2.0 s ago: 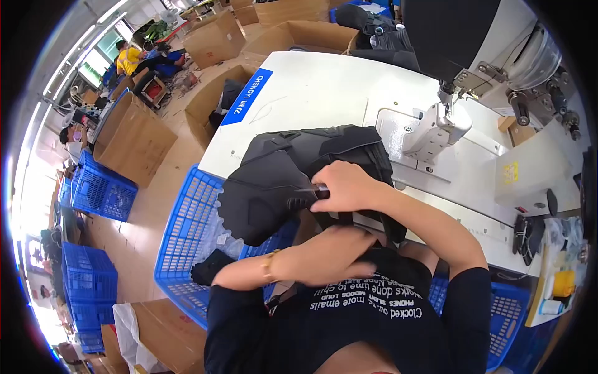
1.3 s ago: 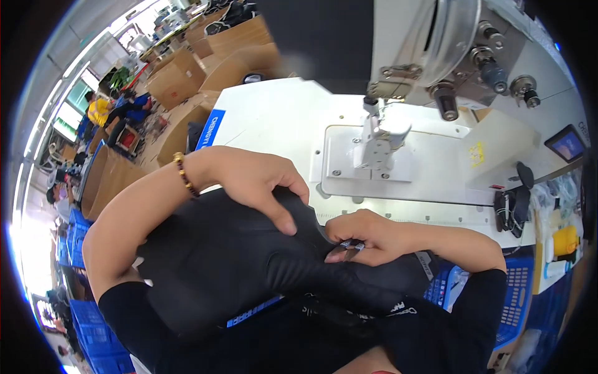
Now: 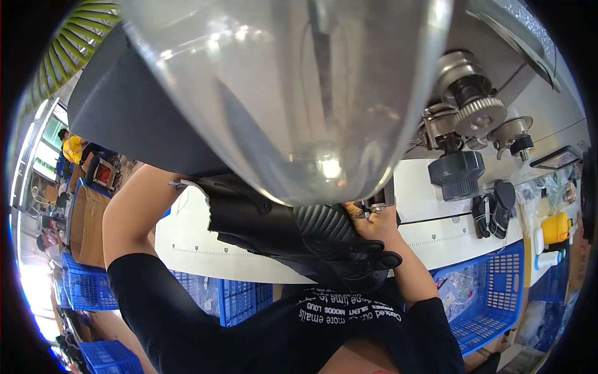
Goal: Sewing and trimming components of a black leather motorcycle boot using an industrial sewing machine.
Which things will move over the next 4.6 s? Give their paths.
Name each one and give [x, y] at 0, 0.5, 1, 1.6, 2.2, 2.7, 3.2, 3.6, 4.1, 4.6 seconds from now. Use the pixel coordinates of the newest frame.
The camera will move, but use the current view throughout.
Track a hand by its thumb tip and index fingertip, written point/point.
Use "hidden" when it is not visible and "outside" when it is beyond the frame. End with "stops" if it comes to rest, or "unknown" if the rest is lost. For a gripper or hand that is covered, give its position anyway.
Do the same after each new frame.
black leather boot upper: [290, 234] [290, 236] [296, 227] [297, 213] [292, 228] [294, 240] [286, 226] [285, 220] [282, 223] [274, 219]
metal thread snips: [360, 213] [362, 215] [357, 206] [350, 202] [339, 216] [345, 216] [337, 207] [344, 227] [343, 210] [341, 202]
left hand: [256, 130]/[253, 122] [215, 89]/[211, 86] [203, 240]/[170, 226] [311, 261]/[299, 254] [264, 235]/[251, 212] [259, 226]/[242, 202] [222, 184]/[236, 165] [238, 183]/[241, 145] [227, 160]/[243, 151] [223, 145]/[236, 141]
right hand: [345, 200]/[345, 193] [342, 205]/[343, 196] [339, 200]/[344, 197] [333, 188]/[333, 193] [321, 204]/[329, 216] [323, 207]/[338, 220] [322, 193]/[329, 210] [319, 213]/[335, 229] [320, 204]/[330, 214] [321, 196]/[328, 203]

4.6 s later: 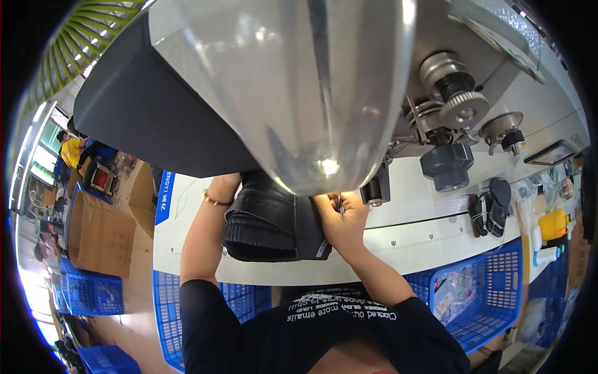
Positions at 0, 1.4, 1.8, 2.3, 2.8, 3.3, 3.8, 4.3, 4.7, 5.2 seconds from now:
black leather boot upper: [273, 220] [276, 202] [280, 207] [280, 201] [281, 192] [280, 199] [276, 194] [279, 181] [295, 194] [287, 181]
metal thread snips: [338, 203] [350, 201] [356, 203] [356, 200] [356, 206] [363, 215] [360, 208] [351, 201] [344, 203] [330, 195]
left hand: [222, 148]/[235, 143] [303, 217]/[303, 199] [311, 214]/[310, 201] [313, 208]/[312, 194] [306, 208]/[301, 185] [308, 210]/[305, 197] [306, 197]/[301, 191] [299, 183]/[295, 180] [297, 177]/[299, 163] [295, 158]/[295, 130]
right hand: [318, 197]/[326, 204] [321, 207]/[322, 214] [331, 204]/[330, 212] [330, 198]/[329, 201] [332, 217]/[330, 225] [340, 212]/[335, 226] [338, 201]/[332, 211] [325, 201]/[320, 209] [318, 200]/[313, 209] [304, 191]/[303, 217]

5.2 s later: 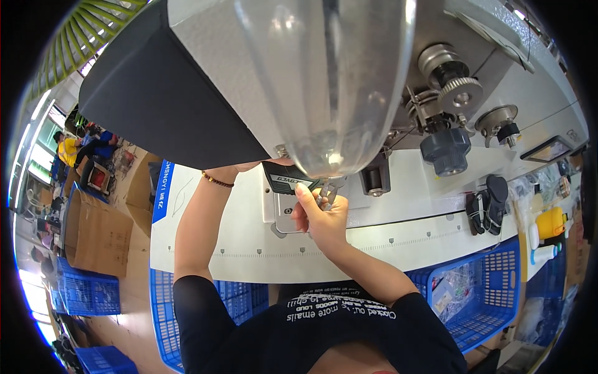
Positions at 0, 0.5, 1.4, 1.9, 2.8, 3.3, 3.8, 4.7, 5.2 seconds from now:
black leather boot upper: [285, 178] [283, 174] [278, 188] [267, 188] [272, 179] [259, 188] [254, 195] [255, 187] [256, 184]
metal thread snips: [328, 192] [330, 191] [354, 202] stops
left hand: [293, 155]/[293, 127] [278, 154]/[283, 132] [280, 167]/[284, 155] [278, 172]/[281, 159] [283, 160]/[279, 144] [285, 183]/[285, 178] [297, 192]/[298, 191] [290, 172]/[296, 173] [291, 170]/[299, 171]
right hand: [302, 188]/[301, 214] [301, 183]/[301, 205] [334, 203]/[336, 211] stops

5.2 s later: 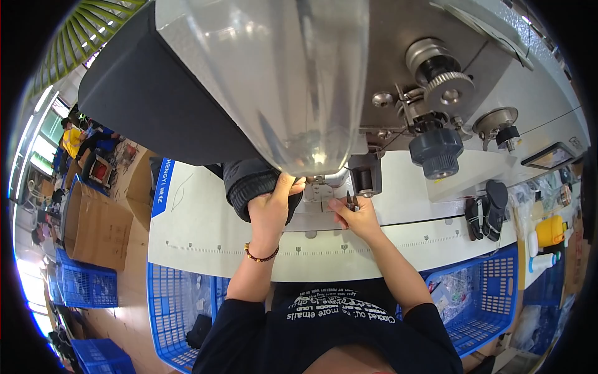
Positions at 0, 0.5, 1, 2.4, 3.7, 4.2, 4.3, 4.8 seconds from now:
black leather boot upper: [252, 182] [248, 186] [241, 202] [245, 225] [251, 213] [250, 216] [252, 217] [249, 211]
metal thread snips: [352, 202] [356, 200] [312, 203] [329, 212] hidden [327, 201] [329, 202] [331, 195]
left hand: [288, 169]/[296, 170] [277, 200]/[286, 188] [259, 184]/[257, 148] [289, 181]/[299, 159] [283, 167]/[289, 146] [298, 172]/[303, 150] stops
right hand: [331, 202]/[333, 211] [335, 197]/[332, 206] [282, 208]/[281, 215] [307, 205]/[307, 196] [345, 184]/[355, 183] [306, 203]/[305, 218] [308, 201]/[310, 221] [307, 194]/[314, 217]

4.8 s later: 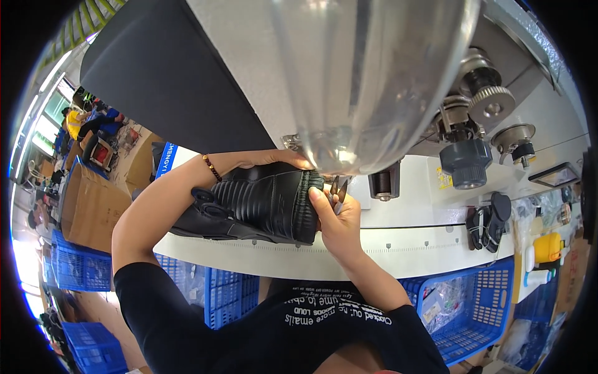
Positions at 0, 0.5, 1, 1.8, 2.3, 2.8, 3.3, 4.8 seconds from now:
black leather boot upper: [252, 204] [252, 205] [256, 220] [272, 240] [301, 246] [301, 247] [313, 251] [307, 243]
metal thread snips: [337, 194] [340, 191] [348, 181] [348, 185] [353, 173] [363, 177] [381, 175] hidden
left hand: [309, 170]/[314, 148] [310, 166]/[313, 146] [311, 163]/[314, 163] [308, 171]/[305, 159] [312, 188]/[320, 172] [315, 191]/[316, 169] [323, 187]/[330, 187] [323, 170]/[325, 167]
right hand: [313, 191]/[318, 215] [314, 188]/[322, 208] [326, 183]/[320, 186] [328, 186]/[335, 206] [342, 186]/[356, 189] [340, 185]/[350, 198] [349, 185]/[359, 186] [354, 167]/[353, 167]

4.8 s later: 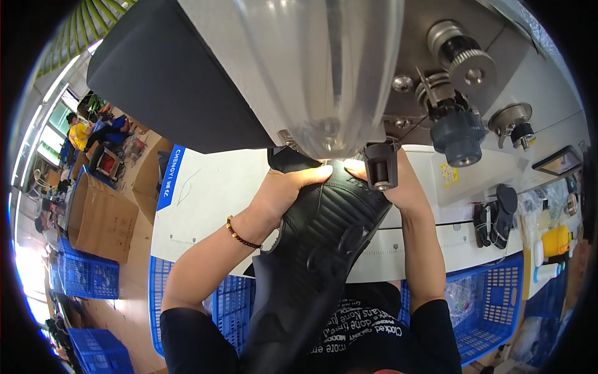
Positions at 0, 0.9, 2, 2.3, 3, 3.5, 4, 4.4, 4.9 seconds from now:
black leather boot upper: [313, 243] [256, 207] [265, 207] [263, 208] [273, 201] [274, 217] [264, 210] stops
metal thread snips: hidden [476, 212] hidden hidden [364, 199] [357, 193] [351, 201] [353, 209] [356, 200]
left hand: [327, 170]/[329, 167] [311, 171]/[309, 179] [319, 163]/[314, 150] [319, 163]/[313, 146] [245, 169]/[239, 153] [303, 189]/[282, 153] [319, 180]/[314, 166] [304, 179]/[315, 178] [309, 169]/[318, 177]
right hand: [357, 166]/[356, 166] [453, 196]/[441, 196] unknown

